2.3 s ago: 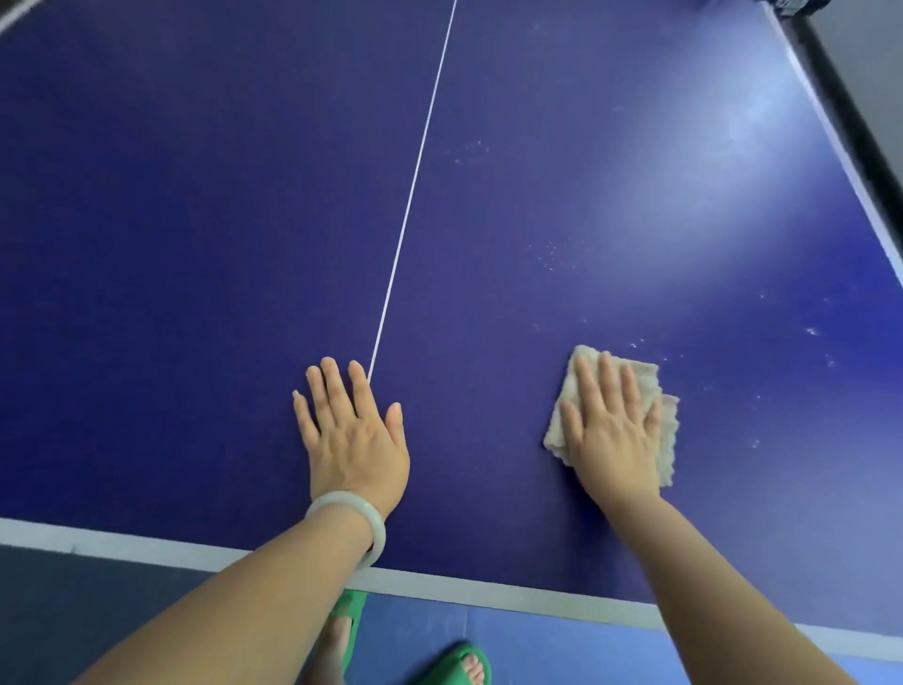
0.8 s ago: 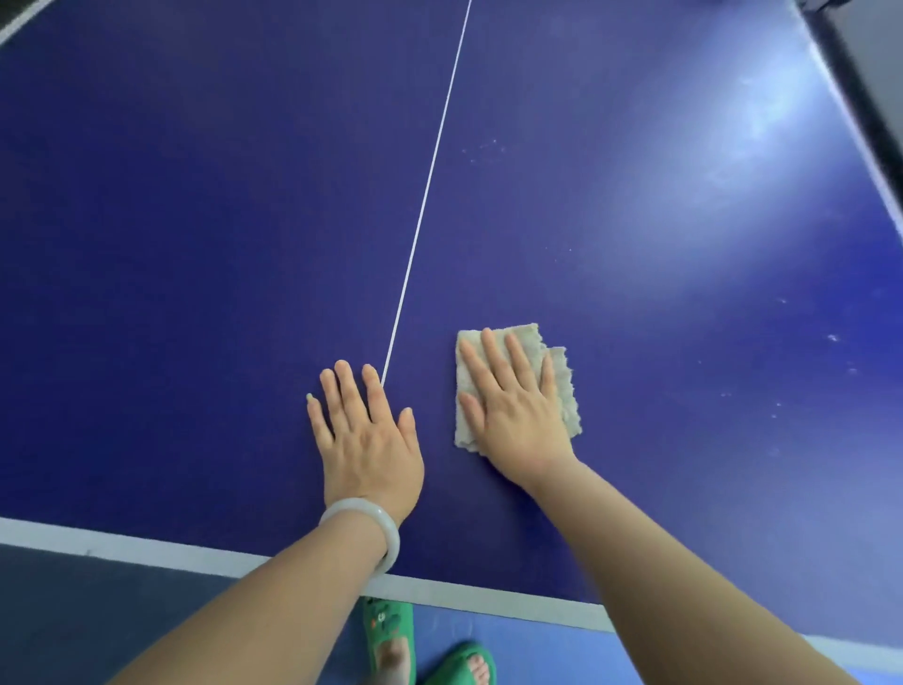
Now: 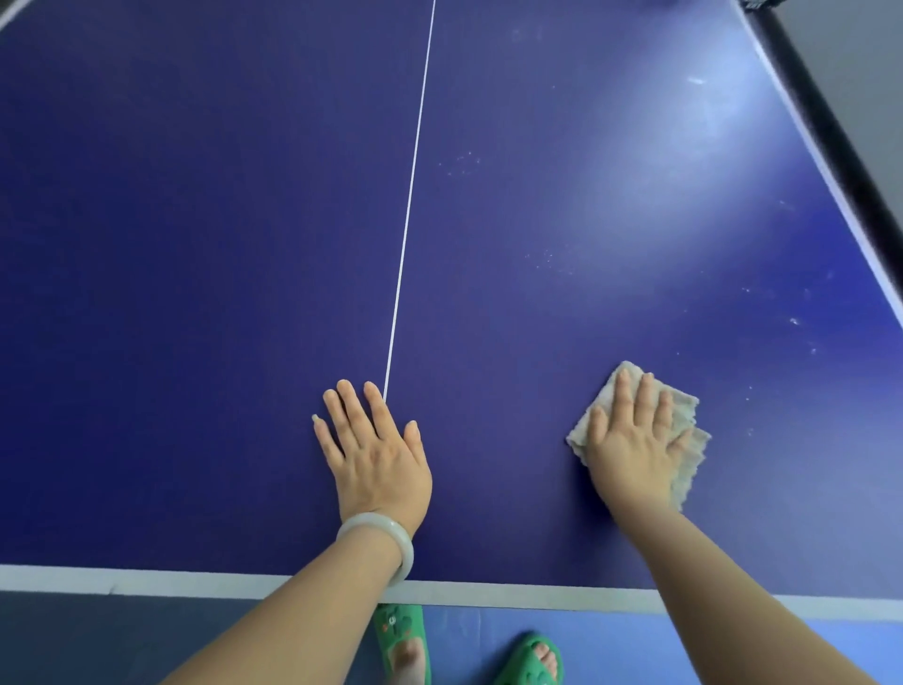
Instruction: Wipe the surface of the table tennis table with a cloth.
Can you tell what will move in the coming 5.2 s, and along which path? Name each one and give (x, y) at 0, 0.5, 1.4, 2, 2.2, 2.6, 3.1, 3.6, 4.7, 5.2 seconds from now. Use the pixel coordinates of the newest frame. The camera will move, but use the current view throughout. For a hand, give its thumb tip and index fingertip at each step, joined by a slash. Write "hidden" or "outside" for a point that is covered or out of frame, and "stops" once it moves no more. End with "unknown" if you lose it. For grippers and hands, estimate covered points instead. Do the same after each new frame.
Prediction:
light gray cleaning cloth: (639, 434) (621, 449) (770, 411) (776, 359) (687, 388) (778, 393) (783, 431) (801, 523) (858, 512) (823, 428)
left hand: (407, 425)/(363, 392) (485, 417)/(448, 375) (561, 419)/(510, 390) (572, 419)/(512, 389) (566, 420)/(511, 392) (570, 417)/(511, 389) (560, 419)/(509, 390) (562, 420)/(512, 389) (729, 453)/(680, 418) (743, 453)/(680, 417)
right hand: (605, 409)/(632, 374) (579, 449)/(581, 397) (733, 403)/(735, 362) (747, 340)/(762, 311) (653, 378)/(671, 336) (745, 372)/(765, 341) (748, 413)/(765, 379) (759, 508)/(765, 463) (820, 512)/(806, 459) (788, 425)/(789, 379)

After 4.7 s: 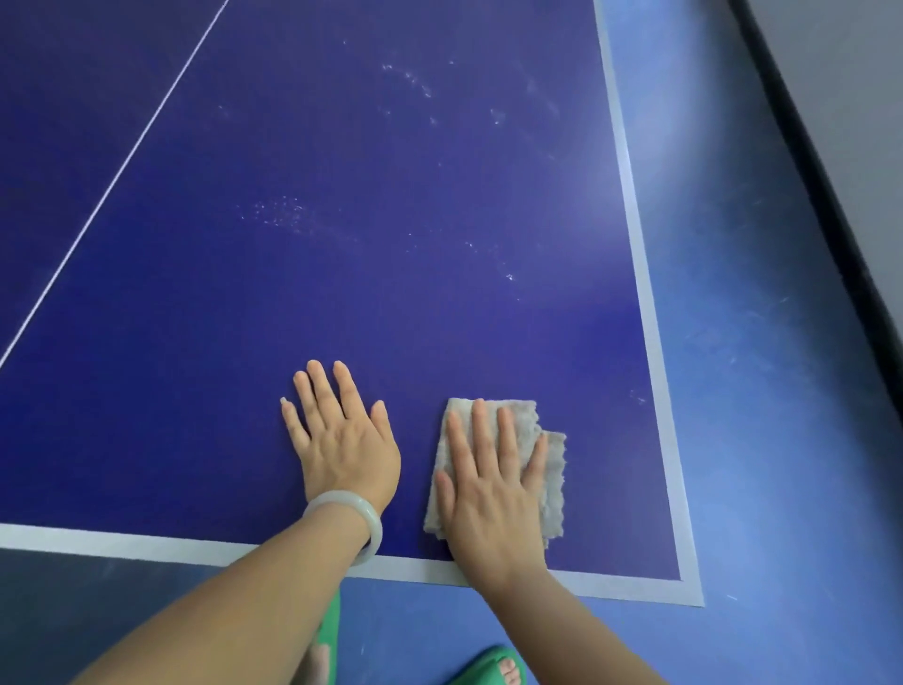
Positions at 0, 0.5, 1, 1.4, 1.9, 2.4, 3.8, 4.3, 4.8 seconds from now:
light gray cleaning cloth: (495, 472) (495, 385) (524, 342) (615, 310) (594, 379) (625, 517) (616, 311) (597, 258) (599, 223)
left hand: (374, 407)/(332, 369) (374, 404)/(332, 368) (373, 405)/(331, 371) (375, 405)/(333, 371) (376, 406)/(333, 370) (371, 405)/(331, 369) (495, 326)/(437, 333) stops
right hand: (450, 469)/(462, 415) (456, 380)/(470, 332) (489, 328)/(507, 287) (585, 296)/(600, 265) (556, 376)/(559, 334) (574, 524)/(571, 466) (589, 332)/(561, 299) (577, 277)/(547, 248) (583, 239)/(552, 218)

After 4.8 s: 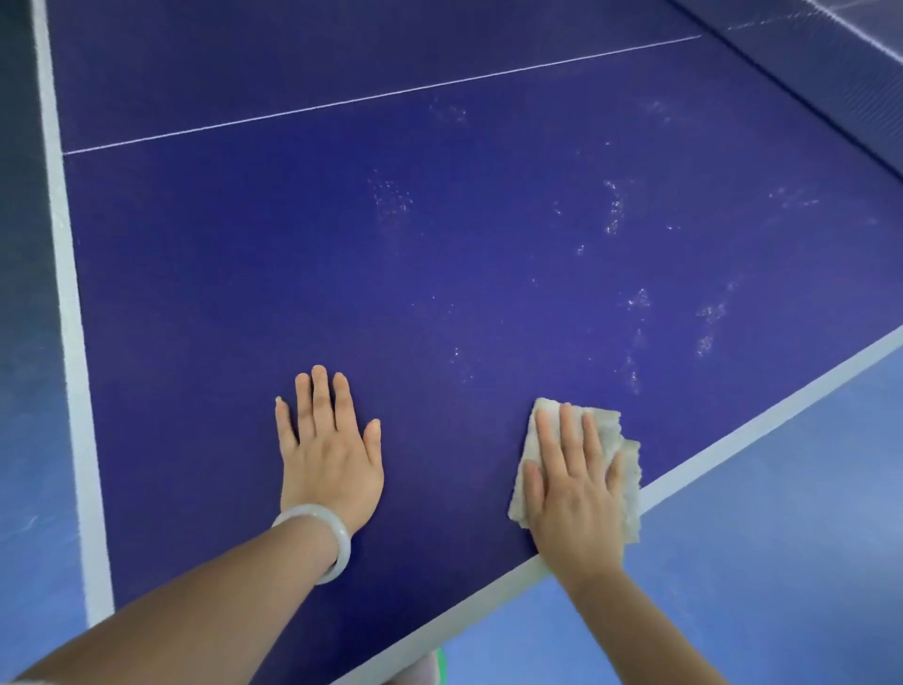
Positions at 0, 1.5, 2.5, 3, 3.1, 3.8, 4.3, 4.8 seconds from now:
light gray cleaning cloth: (576, 470) (441, 284) (415, 204) (396, 164) (417, 166) (405, 234) (482, 264) (476, 273)
left hand: (368, 420)/(331, 379) (367, 420)/(335, 392) (334, 278)/(290, 262) (335, 275)/(292, 260) (334, 276)/(290, 260) (334, 277)/(290, 263) (333, 283)/(291, 267) (373, 325)/(333, 297)
right hand: (540, 462)/(548, 415) (409, 288)/(402, 249) (384, 206)/(381, 176) (367, 166)/(364, 141) (388, 161)/(393, 139) (374, 242)/(366, 206) (450, 263)/(454, 228) (444, 275)/(442, 238)

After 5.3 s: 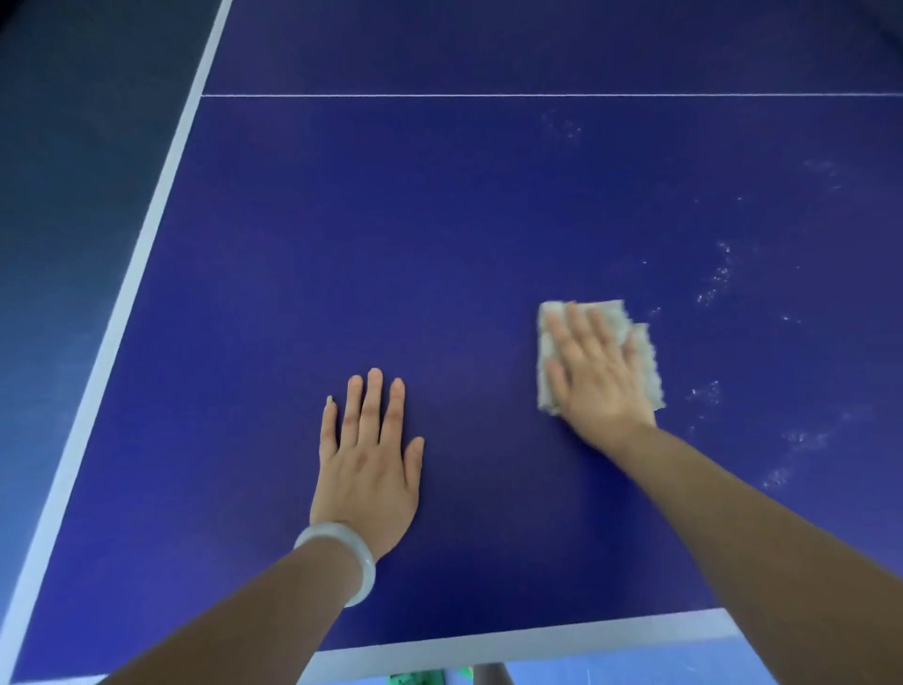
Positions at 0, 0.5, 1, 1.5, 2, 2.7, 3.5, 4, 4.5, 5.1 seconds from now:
light gray cleaning cloth: (597, 357) (548, 441) (551, 478) (608, 553) (652, 523) (731, 478) (717, 357) (607, 368) (651, 378) (649, 293)
left hand: (410, 436)/(389, 389) (409, 434)/(391, 384) (408, 436)/(390, 381) (409, 436)/(390, 384) (464, 435)/(431, 389) (538, 406)/(490, 367) (538, 404)/(492, 365) (540, 404)/(492, 363) (534, 402)/(492, 364) (539, 360)/(503, 340)
right hand: (558, 356)/(560, 311) (509, 445)/(506, 393) (501, 485)/(502, 429) (555, 560)/(548, 495) (597, 523)/(593, 460) (681, 483)/(678, 423) (681, 356)/(677, 312) (575, 380)/(553, 336) (612, 383)/(609, 332) (617, 291)/(608, 252)

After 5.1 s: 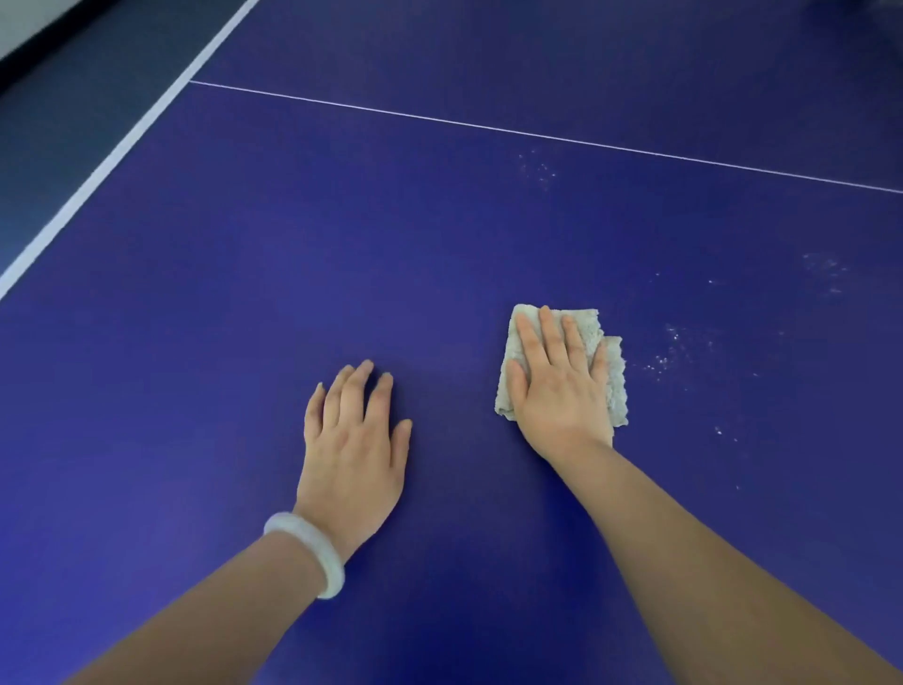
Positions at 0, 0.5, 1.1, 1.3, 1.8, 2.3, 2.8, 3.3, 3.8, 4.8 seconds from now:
light gray cleaning cloth: (562, 367) (599, 387) (580, 330) (542, 290) (556, 275) (528, 212) (577, 180) (624, 175) (679, 237) (644, 317)
left hand: (400, 417)/(381, 385) (428, 282)/(404, 246) (425, 279)/(404, 245) (425, 278)/(404, 247) (425, 277)/(404, 253) (448, 229)/(422, 201) (448, 229)/(422, 201) (449, 231)/(423, 202) (447, 233)/(421, 205) (402, 379)/(401, 335)
right hand: (523, 358)/(529, 312) (563, 363)/(586, 325) (547, 314)/(565, 281) (506, 287)/(510, 248) (522, 271)/(528, 232) (494, 206)/(496, 176) (545, 167)/(567, 148) (593, 158)/(616, 144) (651, 217)/(676, 198) (608, 296)/(635, 268)

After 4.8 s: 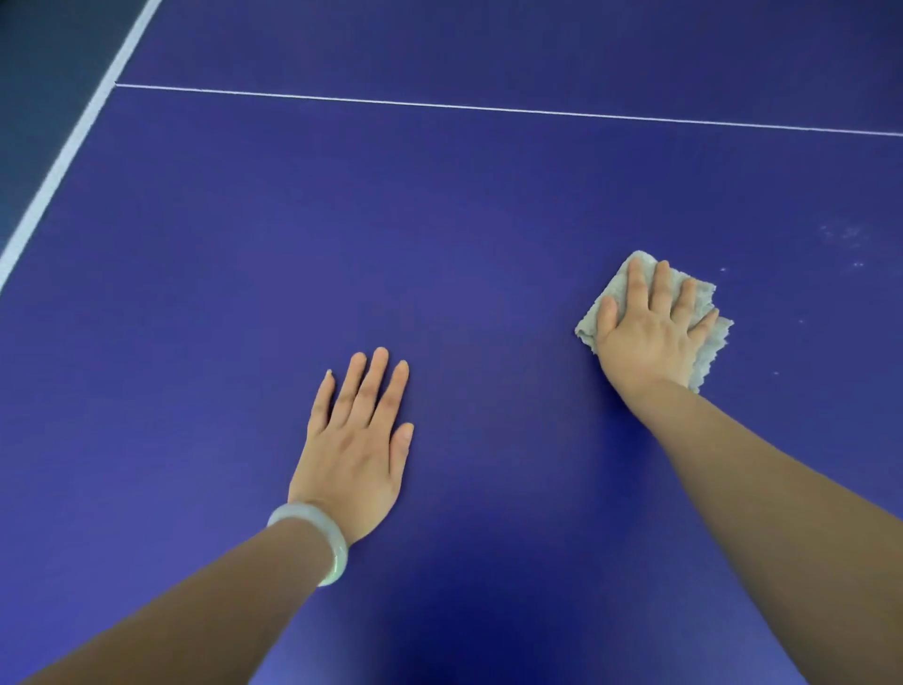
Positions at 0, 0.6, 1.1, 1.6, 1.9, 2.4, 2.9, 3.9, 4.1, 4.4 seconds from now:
light gray cleaning cloth: (653, 321) (583, 407) (628, 433) (695, 549) (768, 658) outside outside outside outside outside
left hand: (399, 424)/(392, 370) (397, 421)/(393, 368) (397, 423)/(391, 369) (579, 533)/(535, 464) (586, 536)/(536, 470) (592, 537)/(538, 466) (578, 529)/(536, 466) (773, 577)/(691, 511) (764, 572)/(690, 509) (761, 570)/(688, 509)
right hand: (613, 302)/(640, 265) (542, 387)/(574, 345) (584, 418)/(604, 366) (639, 544)/(646, 473) (708, 658)/(695, 575) outside/(675, 607) outside/(670, 641) outside outside/(869, 635) outside

